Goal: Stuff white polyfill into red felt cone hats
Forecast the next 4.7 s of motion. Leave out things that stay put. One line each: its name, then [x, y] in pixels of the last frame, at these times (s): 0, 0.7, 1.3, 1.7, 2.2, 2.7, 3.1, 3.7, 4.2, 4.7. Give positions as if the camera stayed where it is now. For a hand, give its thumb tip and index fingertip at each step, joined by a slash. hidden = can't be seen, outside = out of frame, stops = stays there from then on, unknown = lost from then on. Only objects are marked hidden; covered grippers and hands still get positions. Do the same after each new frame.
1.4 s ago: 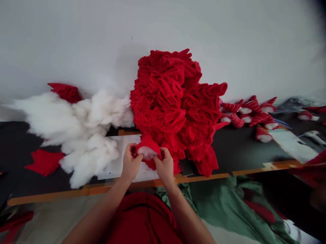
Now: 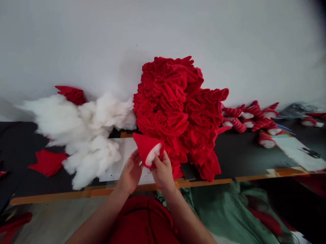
stuffed red felt cone hat: [149, 149] [139, 152] [140, 151] [140, 152] [140, 152] [141, 149] [143, 152] [144, 155] [145, 155] [142, 157]
left hand: [132, 156]/[138, 151] [135, 147]/[141, 145] [134, 143]/[145, 144] [134, 144]/[145, 145] [135, 144]/[145, 144] [140, 147]/[139, 143] [145, 154]/[142, 147] [147, 156]/[144, 145] [149, 158]/[146, 152] [140, 152]/[140, 146]
right hand: [152, 155]/[153, 147] [150, 161]/[147, 152] [148, 161]/[143, 155] [148, 162]/[141, 157] [149, 161]/[145, 154] [149, 160]/[152, 154] [153, 159]/[153, 152] [152, 157]/[152, 156] [152, 158]/[156, 155] [161, 155]/[157, 155]

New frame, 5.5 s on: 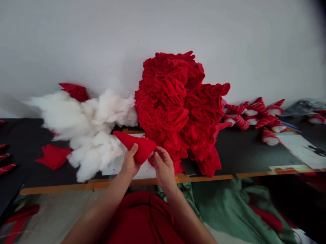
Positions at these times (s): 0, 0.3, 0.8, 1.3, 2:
stuffed red felt cone hat: [139, 146] [138, 147] [141, 150] [144, 148] [221, 174]
left hand: [138, 143]/[141, 140] [134, 141]/[140, 142] [136, 142]/[141, 143] [139, 142]/[146, 140] [231, 189]/[211, 160]
right hand: [155, 153]/[155, 148] [152, 155]/[153, 152] [153, 155]/[154, 150] [156, 156]/[155, 148] [243, 195]/[233, 192]

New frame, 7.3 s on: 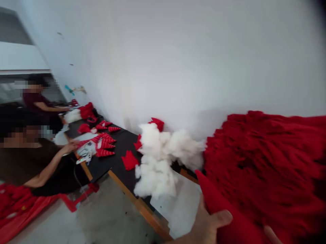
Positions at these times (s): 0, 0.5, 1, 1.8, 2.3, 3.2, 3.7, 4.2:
stuffed red felt cone hat: [228, 216] [173, 190] [192, 199] hidden hidden outside hidden hidden
left hand: [235, 220]/[220, 190] [175, 193]/[174, 182] [194, 191]/[194, 191] unknown

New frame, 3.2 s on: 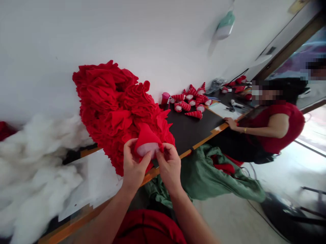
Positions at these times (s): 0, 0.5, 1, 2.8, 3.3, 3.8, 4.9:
stuffed red felt cone hat: [147, 142] [160, 144] [163, 144] [155, 141] [161, 139] [164, 139] [165, 141]
left hand: [149, 150]/[138, 141] [158, 153]/[151, 143] [157, 149]/[152, 141] [144, 134]/[153, 132] [162, 137]/[157, 130] [170, 143]/[158, 126] [163, 150]/[165, 146]
right hand: [157, 149]/[158, 148] [165, 152]/[168, 152] [168, 153]/[173, 149] [163, 147]/[165, 145] [177, 147]/[185, 135] [180, 146]/[183, 141] [171, 148]/[171, 142]

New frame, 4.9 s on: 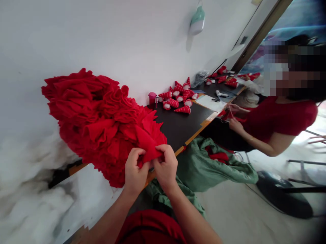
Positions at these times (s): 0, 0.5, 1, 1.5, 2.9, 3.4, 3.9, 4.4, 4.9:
stuffed red felt cone hat: [149, 148] [131, 162] [108, 166] [66, 186] [47, 193] [24, 210] [1, 229] [40, 198] [60, 196]
left hand: [148, 159]/[149, 155] [120, 156]/[133, 148] [99, 158]/[111, 156] [45, 201]/[56, 192] [43, 201]/[39, 202] [36, 222]/[20, 213] outside [30, 210]/[37, 200] [52, 201]/[59, 194]
right hand: [157, 155]/[155, 149] [143, 158]/[144, 154] [114, 170]/[107, 170] [72, 187]/[66, 192] [54, 198]/[46, 197] unknown

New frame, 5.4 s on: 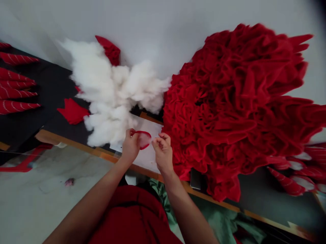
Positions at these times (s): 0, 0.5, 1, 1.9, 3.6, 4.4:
stuffed red felt cone hat: [143, 140] [140, 140] [142, 142] [141, 131] hidden [162, 153]
left hand: [139, 140]/[143, 139] [134, 140]/[137, 138] [140, 138]/[140, 133] [134, 118]/[142, 116] unknown
right hand: [153, 142]/[152, 143] [146, 135]/[143, 136] [148, 137]/[147, 136] [163, 139]/[167, 135] outside [174, 157]/[169, 151]

